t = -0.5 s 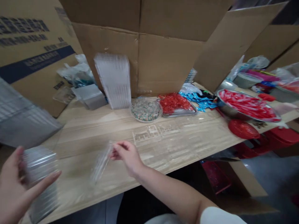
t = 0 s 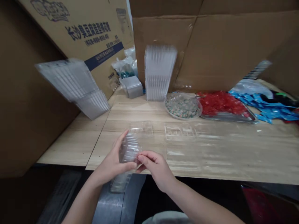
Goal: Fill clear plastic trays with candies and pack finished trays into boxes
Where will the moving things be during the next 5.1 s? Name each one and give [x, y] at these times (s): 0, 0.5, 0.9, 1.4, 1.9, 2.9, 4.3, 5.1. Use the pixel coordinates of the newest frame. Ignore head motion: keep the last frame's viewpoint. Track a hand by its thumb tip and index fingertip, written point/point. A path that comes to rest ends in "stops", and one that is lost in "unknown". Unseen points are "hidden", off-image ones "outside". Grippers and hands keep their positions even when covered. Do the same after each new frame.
small stack of clear plastic trays: [128, 157] [107, 144] [116, 128] [106, 149] [110, 156] [74, 139] stops
clear plastic tray: hidden hidden hidden hidden hidden [115, 134] [118, 121] [147, 134]
left hand: [137, 161]/[128, 131] [105, 129]/[113, 135] [123, 117]/[125, 124] [116, 149]/[110, 126] [119, 159]/[119, 130] [118, 142]/[122, 133] [114, 132]/[114, 127] [140, 147]/[141, 139]
right hand: [138, 155]/[134, 158] [154, 170]/[152, 166] [137, 153]/[138, 136] [131, 147]/[132, 143] [122, 150]/[120, 153] [155, 177]/[150, 179] [178, 180]/[172, 181] [156, 145]/[151, 145]

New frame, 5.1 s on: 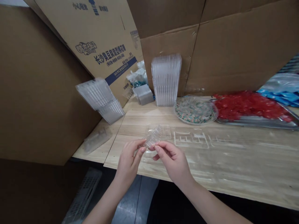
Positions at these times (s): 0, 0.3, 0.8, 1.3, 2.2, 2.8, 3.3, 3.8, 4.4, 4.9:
clear plastic tray: [152, 138] [152, 141] [136, 134] [148, 159] hidden hidden [135, 138] [135, 138] hidden hidden
left hand: [143, 149]/[145, 142] [143, 153]/[144, 140] [127, 140]/[128, 139] [135, 155]/[139, 153] [144, 144]/[149, 135] [157, 144]/[159, 135] [157, 143]/[157, 136] [167, 150]/[167, 140] [203, 155]/[202, 144] outside
right hand: [156, 147]/[152, 147] [155, 151]/[151, 152] [160, 148]/[159, 141] [161, 138]/[157, 140] outside outside [225, 161]/[217, 146] [215, 173]/[206, 158] outside outside

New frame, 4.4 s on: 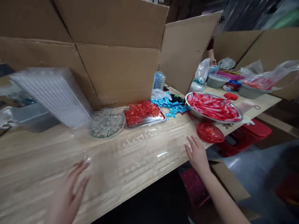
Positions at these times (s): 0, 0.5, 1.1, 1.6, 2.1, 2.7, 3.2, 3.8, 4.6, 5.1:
bunch of red stick candies: hidden hidden hidden [231, 82] [179, 112] [158, 140] [146, 143] [148, 152] [145, 157] [156, 159]
red stick candy: hidden hidden hidden hidden hidden hidden hidden [186, 121] [191, 132] [196, 145]
left hand: [91, 177]/[92, 165] [159, 150]/[161, 137] [164, 156]/[167, 147] [165, 144]/[169, 139] [171, 105]/[179, 113] [162, 139]/[162, 142] [155, 140]/[153, 141] [155, 145]/[154, 148] [152, 150]/[150, 151] [163, 154]/[160, 155]
right hand: [184, 146]/[184, 138] [207, 116]/[206, 112] [210, 109]/[207, 106] [220, 85]/[222, 84] unknown

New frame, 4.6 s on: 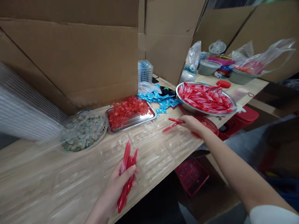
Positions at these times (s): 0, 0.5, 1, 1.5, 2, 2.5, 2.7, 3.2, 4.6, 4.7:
bunch of red stick candies: [127, 176] [140, 178] [142, 190] [145, 191] [110, 203] [113, 209] [124, 209] [109, 207] outside outside
red stick candy: [183, 132] [189, 148] [194, 151] [186, 144] stops
red stick candy: hidden hidden hidden hidden [177, 157] [162, 166] stops
red stick candy: hidden hidden hidden hidden hidden hidden hidden [143, 137] [149, 139] [149, 139]
red stick candy: hidden hidden hidden hidden hidden hidden hidden hidden [92, 186] [113, 160]
left hand: [135, 165]/[135, 165] [148, 170]/[146, 168] [151, 178]/[152, 175] [158, 188]/[156, 179] [123, 191]/[124, 176] [124, 193]/[126, 179] [135, 206]/[137, 190] [117, 181]/[124, 180] [64, 198]/[68, 191] [63, 197]/[67, 188]

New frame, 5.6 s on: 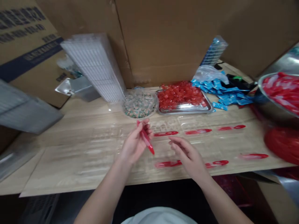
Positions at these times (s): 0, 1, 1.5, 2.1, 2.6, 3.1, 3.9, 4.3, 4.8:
red stick candy: [146, 138] [130, 142] stops
bunch of red stick candies: hidden hidden hidden outside [159, 126] [156, 140] [91, 173] [83, 177] [63, 154]
red stick candy: hidden hidden hidden hidden hidden [164, 123] [131, 149] [116, 177] [113, 176]
left hand: [146, 124]/[151, 121] [126, 152]/[129, 146] [155, 148]/[161, 141] [206, 139]/[207, 130] [152, 115]/[156, 116] [167, 146]/[163, 138] [99, 163]/[100, 157] [86, 167]/[90, 159] [82, 151]/[87, 149]
right hand: [172, 146]/[167, 139] [277, 113]/[279, 111] unknown

